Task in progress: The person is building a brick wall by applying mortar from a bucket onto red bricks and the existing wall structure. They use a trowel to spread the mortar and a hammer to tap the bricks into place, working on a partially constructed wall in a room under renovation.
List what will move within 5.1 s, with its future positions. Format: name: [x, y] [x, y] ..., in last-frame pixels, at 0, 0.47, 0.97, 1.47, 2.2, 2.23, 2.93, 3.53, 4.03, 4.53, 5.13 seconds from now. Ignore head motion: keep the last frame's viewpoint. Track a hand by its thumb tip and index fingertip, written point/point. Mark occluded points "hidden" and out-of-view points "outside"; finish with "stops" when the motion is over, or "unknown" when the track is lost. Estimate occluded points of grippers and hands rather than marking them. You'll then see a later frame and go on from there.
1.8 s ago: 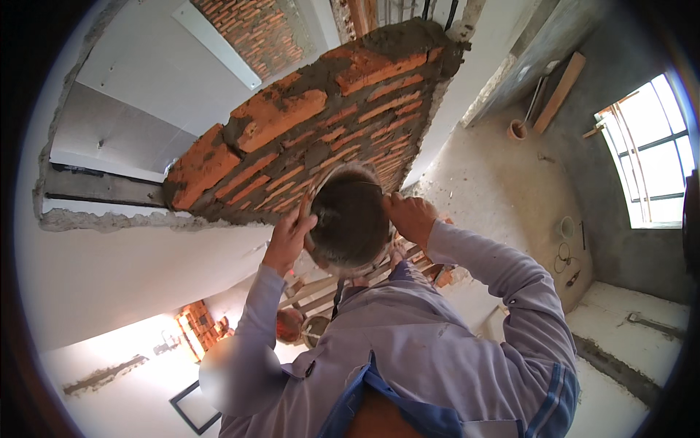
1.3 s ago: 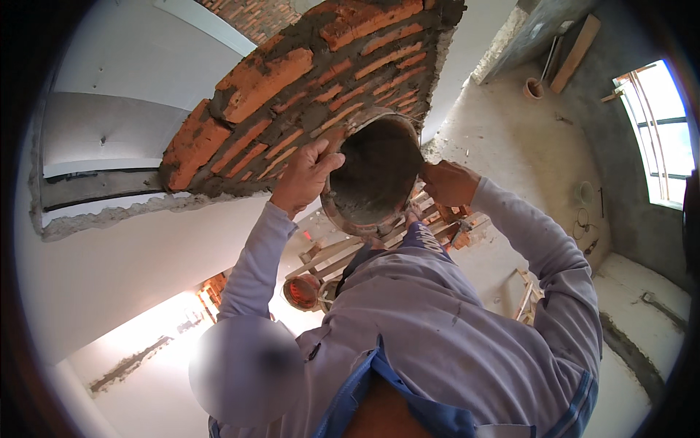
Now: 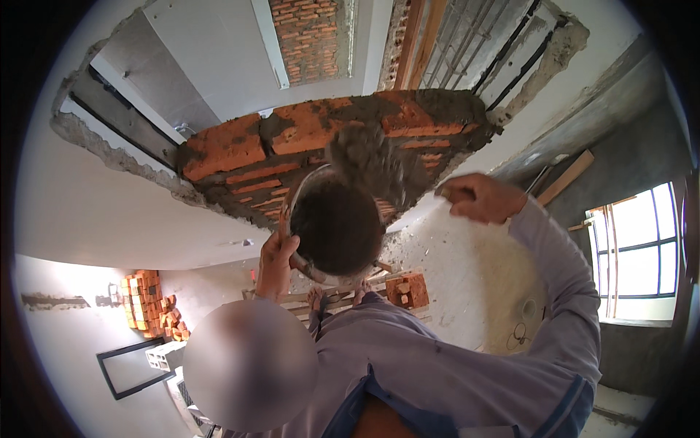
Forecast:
metal trowel: [392, 175] [426, 106] [408, 148] [448, 155] [417, 130] [424, 129] [461, 122] [419, 148] [419, 134] [432, 115] [417, 69]
mortar bucket: [334, 227] [313, 250] [308, 255] [322, 256] [339, 252] [338, 251] [319, 256] [297, 263] [292, 267] [287, 270] [286, 274]
left hand: [294, 236]/[297, 240] [282, 261]/[285, 262] [279, 263]/[281, 264] [291, 263]/[291, 266] [310, 248]/[305, 254] [309, 248]/[305, 254] [294, 257]/[294, 258] [272, 266]/[271, 265] [268, 272]/[268, 272] [262, 274]/[263, 275] [261, 281]/[262, 282]
right hand: [454, 210]/[456, 205] [465, 139]/[465, 120] [431, 192]/[436, 180] [465, 200]/[468, 194] [446, 173]/[454, 170] [449, 172]/[456, 166] [493, 170]/[502, 158] [453, 175]/[455, 193] [448, 154]/[466, 173] [467, 131]/[492, 141] [474, 86]/[478, 81]

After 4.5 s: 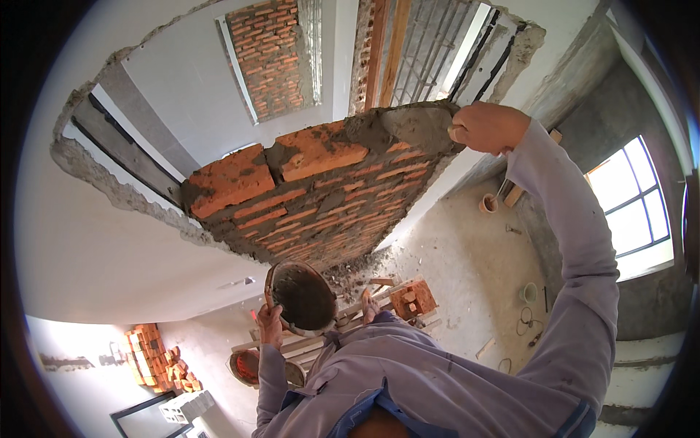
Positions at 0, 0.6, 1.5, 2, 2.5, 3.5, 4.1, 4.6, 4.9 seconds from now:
metal trowel: [428, 126] [409, 88] [416, 129] [459, 136] [438, 192] [387, 279] [422, 230] [433, 116] [436, 106]
mortar bucket: [301, 298] [300, 302] [294, 301] [303, 291] [332, 269] [397, 262] [383, 237] [362, 246] [366, 247]
left hand: [277, 306]/[278, 307] [277, 314]/[278, 314] [271, 310]/[272, 310] [276, 300]/[277, 300] [299, 264]/[298, 267] [383, 228]/[364, 239] [336, 232]/[342, 241] [324, 252]/[326, 266] [331, 250]/[330, 265]
right hand: [460, 135]/[481, 140] [459, 96]/[462, 92] [456, 145]/[460, 142] [490, 165]/[493, 166] [474, 232]/[475, 220] [412, 297]/[407, 295] [471, 249]/[466, 248] [467, 131]/[464, 116] [471, 137]/[473, 136]

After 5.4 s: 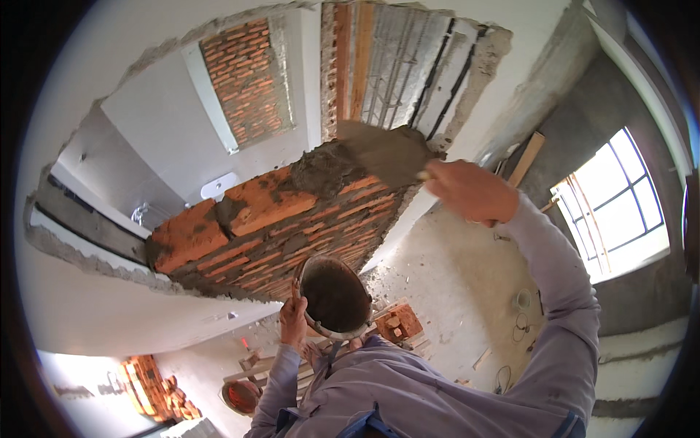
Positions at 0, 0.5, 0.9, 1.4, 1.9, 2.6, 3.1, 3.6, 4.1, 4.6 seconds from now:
metal trowel: [394, 157] [433, 158] [409, 164] [407, 180] [293, 222] [346, 129] [352, 138] [409, 151] [462, 123] [416, 193]
mortar bucket: [331, 297] [328, 304] [323, 308] [300, 323] [269, 344] [294, 334] [283, 337] [300, 328] [309, 327] [301, 323]
left hand: [301, 298]/[303, 309] [301, 301]/[299, 311] [294, 304]/[292, 316] [270, 323]/[270, 329] [238, 343]/[240, 348] [267, 338]/[269, 344] [261, 332]/[260, 338] [273, 325]/[271, 334] [282, 325]/[281, 331] [271, 321]/[270, 324]
right hand: [428, 194]/[432, 187] [464, 177]/[473, 186] [446, 182]/[456, 186] [411, 219]/[405, 229] [299, 267]/[308, 261] [381, 128]/[381, 125] [394, 142]/[410, 159] [443, 153]/[459, 166] [486, 153]/[492, 153] [419, 235]/[416, 236]

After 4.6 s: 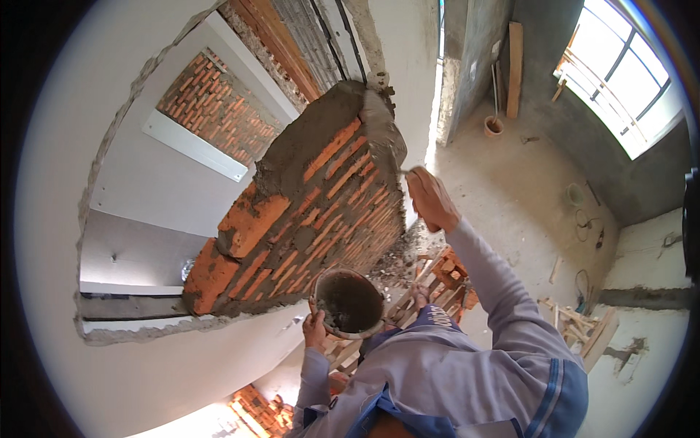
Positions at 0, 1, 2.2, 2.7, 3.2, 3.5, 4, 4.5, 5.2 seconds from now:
metal trowel: [387, 139] [343, 188] [351, 158] [442, 324] [436, 331] [443, 333] [441, 331] [441, 328] [476, 327]
mortar bucket: [348, 303] [339, 324] [349, 321] [386, 309] [414, 311] [418, 301] stops
whole red brick: [455, 258] [455, 258] [455, 258] [455, 258] [455, 258] [455, 258] [455, 258] [462, 260] [400, 247]
small broken brick pieces: [452, 270] [452, 270] [452, 270] [452, 270] [452, 270] [452, 270] [438, 266] hidden hidden
left hand: [320, 311]/[321, 314] [311, 331]/[313, 332] [321, 327]/[323, 327] [368, 316]/[367, 313] [394, 311]/[394, 307] [438, 283]/[428, 260] [440, 275]/[442, 258] [452, 266]/[472, 255] [401, 270]/[395, 230]
right hand: [408, 179]/[409, 181] [353, 218]/[345, 227] [352, 192]/[349, 196] [421, 343]/[426, 343] [421, 347]/[424, 347] [426, 345]/[428, 346] [427, 343]/[428, 344] [429, 342]/[430, 342] [461, 350]/[466, 349]

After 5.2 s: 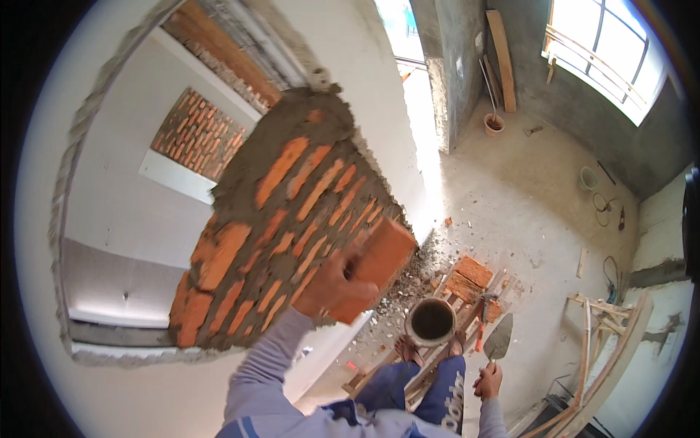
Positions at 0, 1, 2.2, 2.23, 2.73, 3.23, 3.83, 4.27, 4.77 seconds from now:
metal trowel: [498, 342] [515, 292] [237, 79] [247, 74] [237, 85] [224, 73] [241, 69] [238, 66] [300, 47]
whole red brick: [372, 266] [263, 117] [256, 118] [260, 116] [256, 125] [254, 120] [255, 120] [254, 120] [244, 127]
left hand: [377, 294]/[371, 245] [273, 136]/[263, 92] [268, 149]/[245, 129] [267, 150]/[243, 131] [266, 151]/[240, 133] [267, 150]/[239, 132] [271, 149]/[237, 128] [274, 149]/[237, 127] [248, 143]/[240, 117]
right hand: [482, 370]/[487, 369] [511, 330]/[516, 327] [270, 80]/[273, 73] [268, 82]/[271, 74] [261, 86]/[264, 77] [244, 64]/[255, 60] [266, 73]/[270, 62] [277, 77]/[278, 70] [332, 144]/[336, 123]

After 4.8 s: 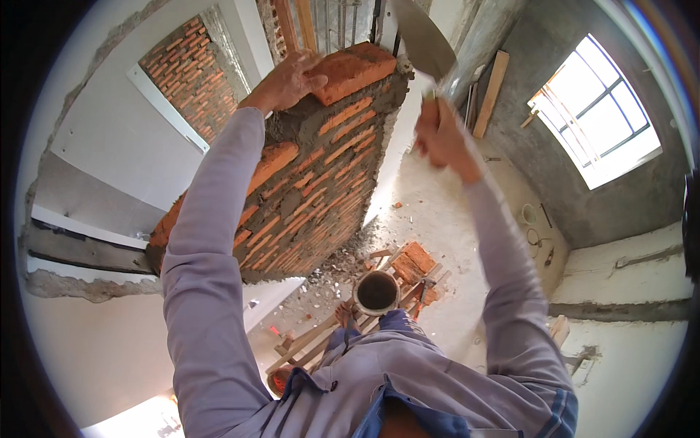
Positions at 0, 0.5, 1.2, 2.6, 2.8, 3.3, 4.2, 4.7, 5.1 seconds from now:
metal trowel: [430, 49] [381, 119] [332, 166] [416, 292] [406, 316] [382, 277] [384, 286] [379, 280] [404, 246]
mortar bucket: [376, 292] [376, 292] [376, 292] [376, 292] [376, 292] [387, 275] [372, 273] [394, 261] [376, 231]
left hand: [334, 85]/[320, 59] [334, 89]/[328, 70] [206, 85]/[240, 74] [345, 311]/[340, 314] [353, 300]/[344, 305] [362, 276]/[352, 284] [361, 234]/[334, 243] [372, 231]/[356, 238] [320, 217]/[316, 239]
right hand: [417, 121]/[422, 108] [337, 158]/[347, 157] [354, 210]/[343, 199] [418, 321]/[423, 319] [411, 340]/[415, 335] [400, 302]/[398, 286] [422, 302]/[422, 292] [413, 293]/[401, 301] [459, 263]/[439, 272]

